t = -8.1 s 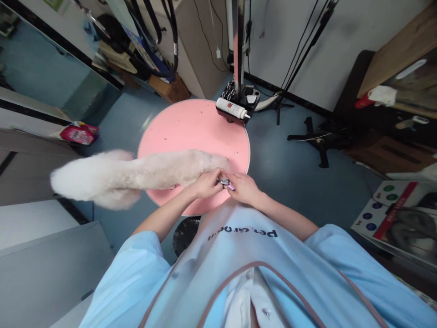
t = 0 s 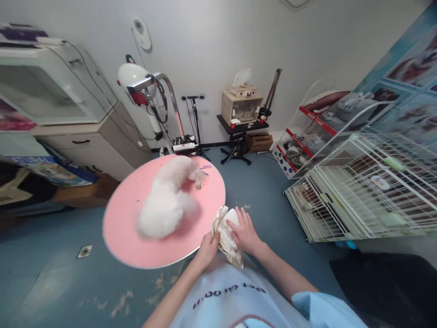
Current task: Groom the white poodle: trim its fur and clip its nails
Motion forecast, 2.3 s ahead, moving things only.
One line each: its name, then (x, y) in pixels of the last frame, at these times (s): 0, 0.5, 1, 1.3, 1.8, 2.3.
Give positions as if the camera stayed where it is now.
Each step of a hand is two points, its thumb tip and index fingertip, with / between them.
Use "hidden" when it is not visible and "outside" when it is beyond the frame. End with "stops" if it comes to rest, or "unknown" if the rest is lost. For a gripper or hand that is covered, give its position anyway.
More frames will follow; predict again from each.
pack of wet wipes: (228, 235) (240, 221) (239, 216) (240, 215) hidden hidden
left hand: (220, 230)/(223, 236) (233, 218)/(234, 224) (234, 216)/(233, 219) (235, 215)/(235, 218) unknown
right hand: (233, 234)/(225, 222) (244, 221)/(242, 225) (241, 215)/(241, 218) (240, 214)/(240, 218) (249, 215)/(248, 217) (263, 191)/(265, 191)

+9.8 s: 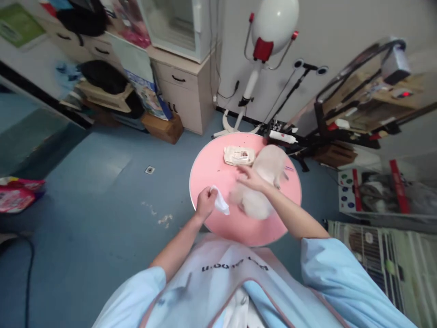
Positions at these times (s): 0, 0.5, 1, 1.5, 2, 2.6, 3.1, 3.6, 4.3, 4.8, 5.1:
white wet wipe: (221, 201) (272, 235) (292, 244) (283, 243) (280, 243) (245, 212) (245, 225) (246, 215) (243, 222) (268, 211) (256, 212)
left hand: (216, 190)/(214, 198) (266, 228)/(265, 228) (284, 236)/(284, 232) (259, 209)/(262, 205) unknown
right hand: (237, 180)/(236, 169) (294, 230)/(283, 234) (307, 240)/(300, 240) (285, 237)/(283, 236) (282, 238)/(278, 242) (246, 218)/(244, 217) (247, 232)/(243, 229) (247, 217)/(243, 216) (239, 227)/(237, 227) (260, 213)/(256, 213) (246, 213)/(242, 211)

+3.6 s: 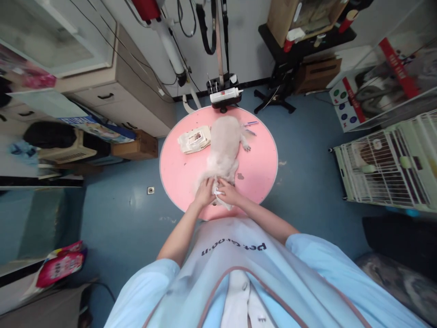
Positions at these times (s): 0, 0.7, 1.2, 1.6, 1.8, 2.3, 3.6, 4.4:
white wet wipe: (218, 193) (219, 200) (238, 179) (230, 184) stops
left hand: (215, 195)/(213, 181) (220, 181)/(218, 177) (221, 187)/(220, 179) (216, 187)/(218, 182) (217, 189)/(218, 184) (217, 189)/(219, 179) (220, 191)/(221, 180) (221, 191)/(220, 180)
right hand: (219, 194)/(217, 195) (216, 206)/(215, 207) (230, 185)/(229, 185) (220, 191)/(217, 190) (220, 190)/(217, 190) (220, 189)/(219, 192) (220, 189)/(219, 189) (224, 186)/(221, 187)

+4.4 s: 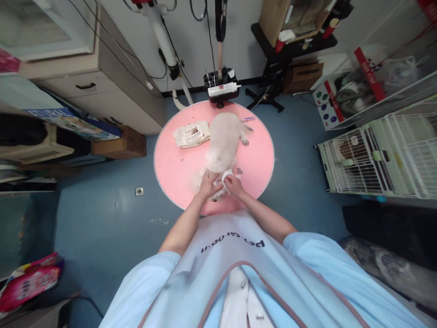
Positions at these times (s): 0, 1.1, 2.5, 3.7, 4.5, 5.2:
white wet wipe: (228, 177) (228, 180) (226, 193) (221, 194) (229, 192) (241, 170)
left hand: (221, 185)/(220, 174) (221, 185)/(219, 174) (233, 192)/(230, 182) (228, 188)/(224, 179) (227, 183)/(222, 176) (233, 184)/(232, 179)
right hand: (224, 180)/(222, 181) (226, 179)/(223, 181) (225, 196)/(226, 199) (217, 190)/(218, 195) (229, 194)/(232, 196) (240, 175)/(239, 176)

